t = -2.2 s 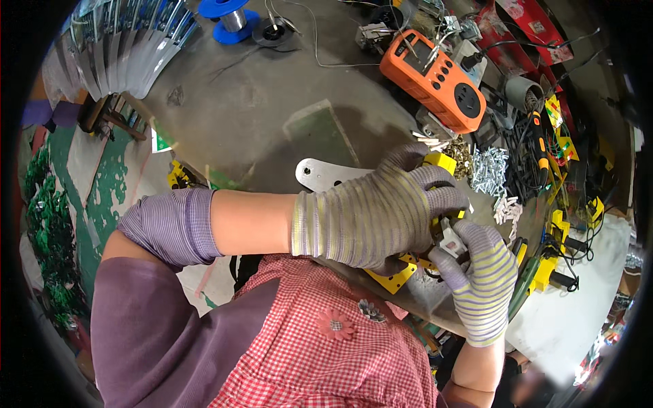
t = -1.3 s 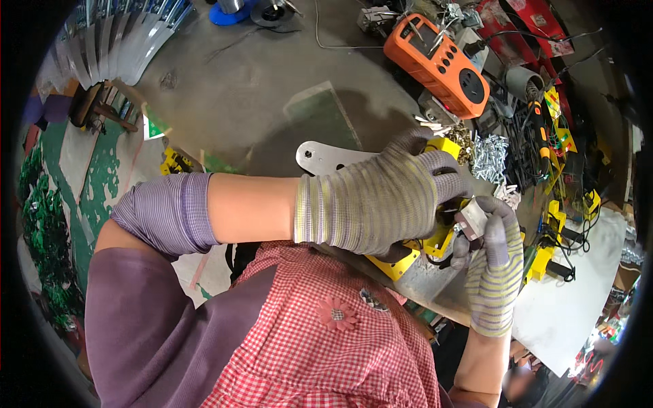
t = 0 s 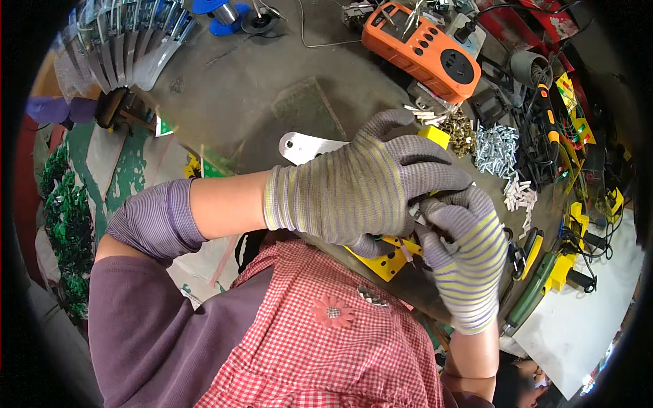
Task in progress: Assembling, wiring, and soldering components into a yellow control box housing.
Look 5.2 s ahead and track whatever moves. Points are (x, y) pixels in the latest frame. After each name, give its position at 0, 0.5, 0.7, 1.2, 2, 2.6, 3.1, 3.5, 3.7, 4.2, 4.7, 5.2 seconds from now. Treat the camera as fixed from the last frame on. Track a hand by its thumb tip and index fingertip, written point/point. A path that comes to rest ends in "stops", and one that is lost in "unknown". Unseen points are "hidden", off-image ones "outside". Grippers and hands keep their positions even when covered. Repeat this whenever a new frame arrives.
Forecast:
black and orange soldering iron: (548, 116) (548, 116) (548, 116) (548, 116) (548, 116) (601, 186) (543, 200) (539, 196) (536, 202) (534, 197) (532, 198) (535, 202)
strand of solder wire: (305, 45) (305, 45) (305, 45) (305, 45) (284, 79) (370, 126) (274, 151) (277, 154) (278, 151) (250, 154) stops
left hand: (381, 254)/(420, 232) (371, 240)/(393, 224) (387, 253)/(394, 221) (394, 268)/(398, 249) (274, 129)/(277, 119) (321, 143)/(334, 126) (366, 225)/(379, 215) (374, 237)/(377, 218) (368, 228)/(377, 212) (381, 271)/(402, 257) (396, 252)/(399, 242) (402, 234)/(392, 223)
right hand: (428, 237)/(431, 214) (421, 228)/(424, 213) (425, 238)/(429, 213) (437, 241)/(442, 214) (560, 156)/(567, 119) (614, 197)/(614, 180) (585, 185)/(571, 157) (592, 176)/(573, 146) (589, 194)/(569, 159) (585, 182)/(568, 149) (581, 184)/(569, 153) (586, 192)/(570, 157)

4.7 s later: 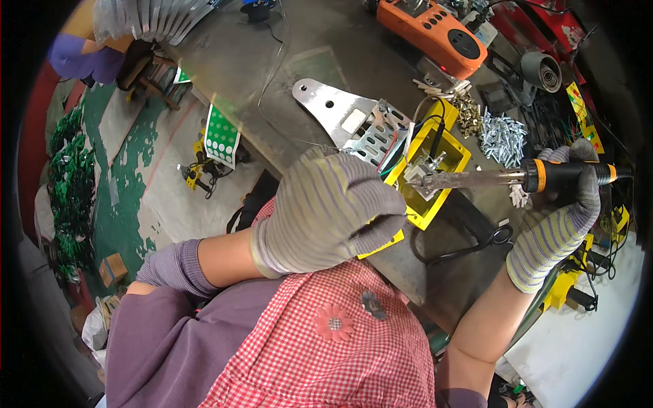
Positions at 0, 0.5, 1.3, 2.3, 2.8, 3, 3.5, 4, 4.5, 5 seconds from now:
black and orange soldering iron: (539, 175) (542, 177) (550, 182) (549, 239) (534, 234) stops
strand of solder wire: (259, 106) (259, 106) (259, 106) (259, 106) (259, 106) (259, 106) (259, 106) (259, 106) (259, 101) (256, 83)
left hand: (392, 222)/(396, 206) (400, 199)/(391, 189) (402, 191)/(388, 180) (395, 194)/(382, 187) (394, 207)/(381, 199) (394, 206)/(382, 201) (391, 210)/(381, 199) (390, 208)/(380, 200) (381, 187)/(379, 181) (316, 153)/(314, 141)
right hand: (589, 168)/(575, 141) (594, 174)/(577, 145) (598, 184)/(582, 152) (592, 250)/(579, 227) (574, 254)/(563, 225) (575, 252)/(562, 225) (572, 253)/(560, 231) (576, 251)/(560, 231) (575, 254)/(559, 229) (567, 247)/(560, 220)

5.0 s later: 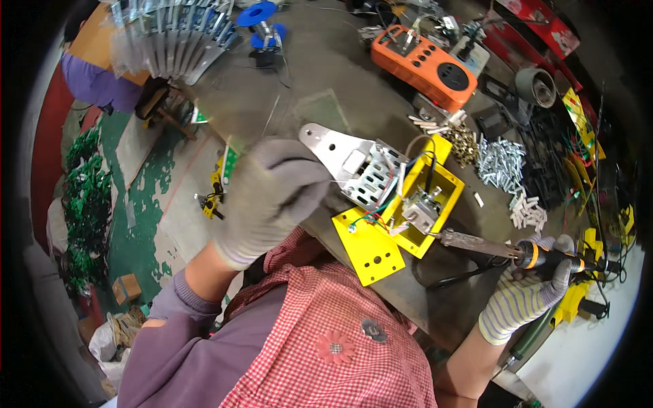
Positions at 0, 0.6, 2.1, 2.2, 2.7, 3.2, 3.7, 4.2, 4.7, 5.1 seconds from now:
black and orange soldering iron: (531, 255) (523, 256) (521, 249) (522, 250) (519, 246) (518, 248) (516, 245) (517, 242) (535, 244) (531, 240)
strand of solder wire: (268, 124) (297, 171) (300, 115) (301, 117) (281, 163) stops
left hand: (323, 191)/(321, 180) (373, 240)/(388, 224) (368, 172)/(381, 158) (369, 178)/(381, 166) (398, 206)/(405, 187) (383, 179)/(388, 172) (382, 264)/(394, 228) (399, 250)/(414, 237) (401, 245)/(422, 236) (405, 244)/(429, 232)
right hand: (569, 263)/(563, 236) (562, 263)/(555, 240) (560, 257)/(549, 232) (561, 258)/(551, 230) (560, 255)/(550, 227) (558, 257)/(549, 229) (560, 251)/(550, 227) (560, 246)/(548, 222) (572, 246)/(563, 229) (567, 247)/(561, 225)

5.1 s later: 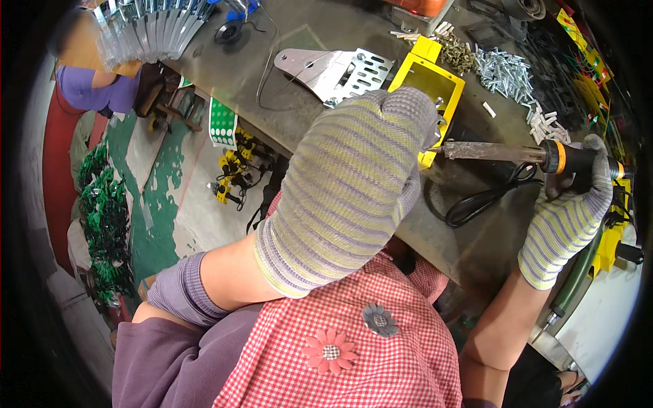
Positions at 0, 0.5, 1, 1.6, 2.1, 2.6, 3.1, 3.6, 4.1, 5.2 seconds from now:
metal thermostat switch: (437, 129) (437, 129) (437, 129) (437, 129) (437, 129) (437, 129) (437, 129) (437, 129) (437, 129) (414, 109)
black and orange soldering iron: (557, 157) (554, 155) (557, 153) (584, 169) (585, 170) (586, 171) (586, 170) (587, 170) hidden (542, 32)
left hand: (406, 156)/(426, 124) (400, 160)/(418, 138) (404, 157)/(426, 132) (402, 163)/(423, 129) (402, 167)/(420, 133) (401, 165)/(423, 131) (400, 163)/(423, 130) (394, 165)/(417, 123) (395, 162)/(413, 126) (378, 144)/(387, 114)
right hand: (599, 158)/(585, 136) (597, 154)/(583, 131) (602, 152)/(585, 132) (620, 179)/(608, 156) (619, 178)/(608, 160) (620, 185)/(605, 161) (621, 183)/(605, 160) (617, 180)/(608, 159) (629, 132)/(625, 116) (429, 131)/(439, 92)

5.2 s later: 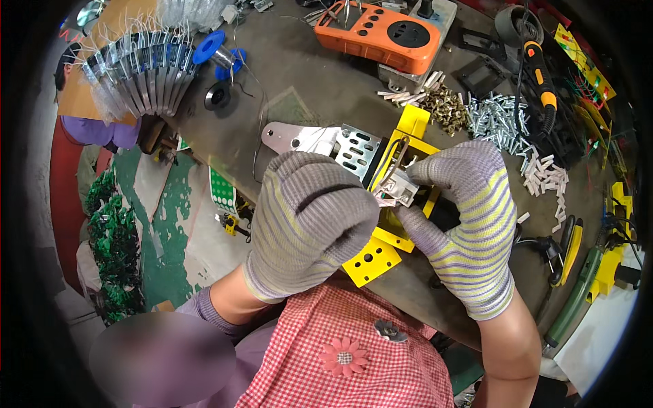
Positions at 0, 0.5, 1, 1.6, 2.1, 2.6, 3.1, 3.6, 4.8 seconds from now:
metal thermostat switch: (398, 188) (399, 189) (396, 182) (409, 179) (398, 192) (398, 191) (398, 194) (402, 196) (397, 199)
yellow cover plate with indicator lights: (371, 261) (371, 261) (371, 261) (371, 261) (371, 261) (371, 261) (371, 261) (371, 261) (371, 248)
left hand: (363, 225)/(369, 204) (359, 242)/(378, 222) (356, 239)/(390, 206) (380, 214)/(382, 200) (368, 214)/(366, 202) (365, 231)/(375, 215) (360, 231)/(375, 214) (370, 233)/(380, 213) (352, 266)/(367, 251)
right hand: (414, 206)/(422, 173) (407, 204)/(419, 180) (407, 207)/(409, 177) (404, 208)/(416, 172) (408, 208)/(416, 195) (409, 216)/(409, 201) (403, 218)/(409, 205) (398, 218)/(417, 222) (412, 220)/(408, 202)

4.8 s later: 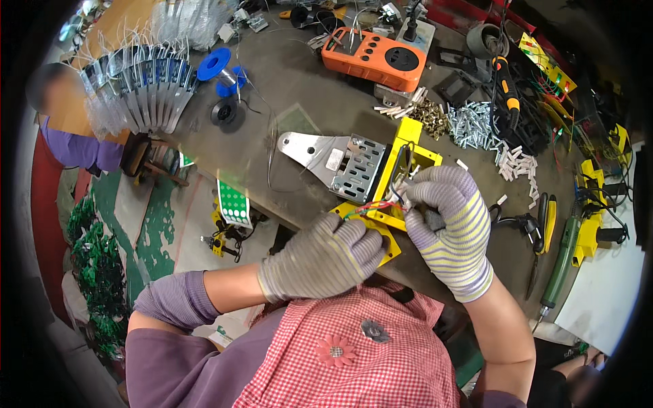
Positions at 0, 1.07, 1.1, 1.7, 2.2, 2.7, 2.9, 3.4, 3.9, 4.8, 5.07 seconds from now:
metal thermostat switch: (405, 192) hidden hidden (406, 197) (401, 206) (402, 218) (400, 208) (400, 212) (397, 210) hidden hidden
yellow cover plate with indicator lights: (380, 241) (396, 210) (396, 213) (381, 254) (370, 261) (369, 262) (369, 262) (369, 262) (360, 277) (387, 234) (388, 233)
yellow box housing with metal plate and handle: (406, 175) (406, 175) (406, 175) (417, 177) (415, 184) (412, 179) (416, 184) (419, 186) (416, 190) (417, 177) (417, 177)
left hand: (363, 260)/(376, 245) (398, 189)/(406, 187) (397, 186)/(406, 185) (385, 194)/(417, 175) (373, 200)/(409, 166) (385, 229)/(429, 149) (382, 220)/(426, 147) (372, 229)/(431, 159) (383, 232)/(428, 159) (376, 245)/(411, 217) (377, 242)/(417, 204)
right hand: (415, 210)/(413, 194) (391, 245)/(424, 211) (390, 240)/(421, 211) (400, 263)/(417, 246) (394, 286)/(407, 262) (409, 208)/(400, 197) (429, 222)/(427, 206) (388, 248)/(414, 236) (382, 299)/(391, 287) (424, 219)/(427, 189) (573, 246)/(583, 231)

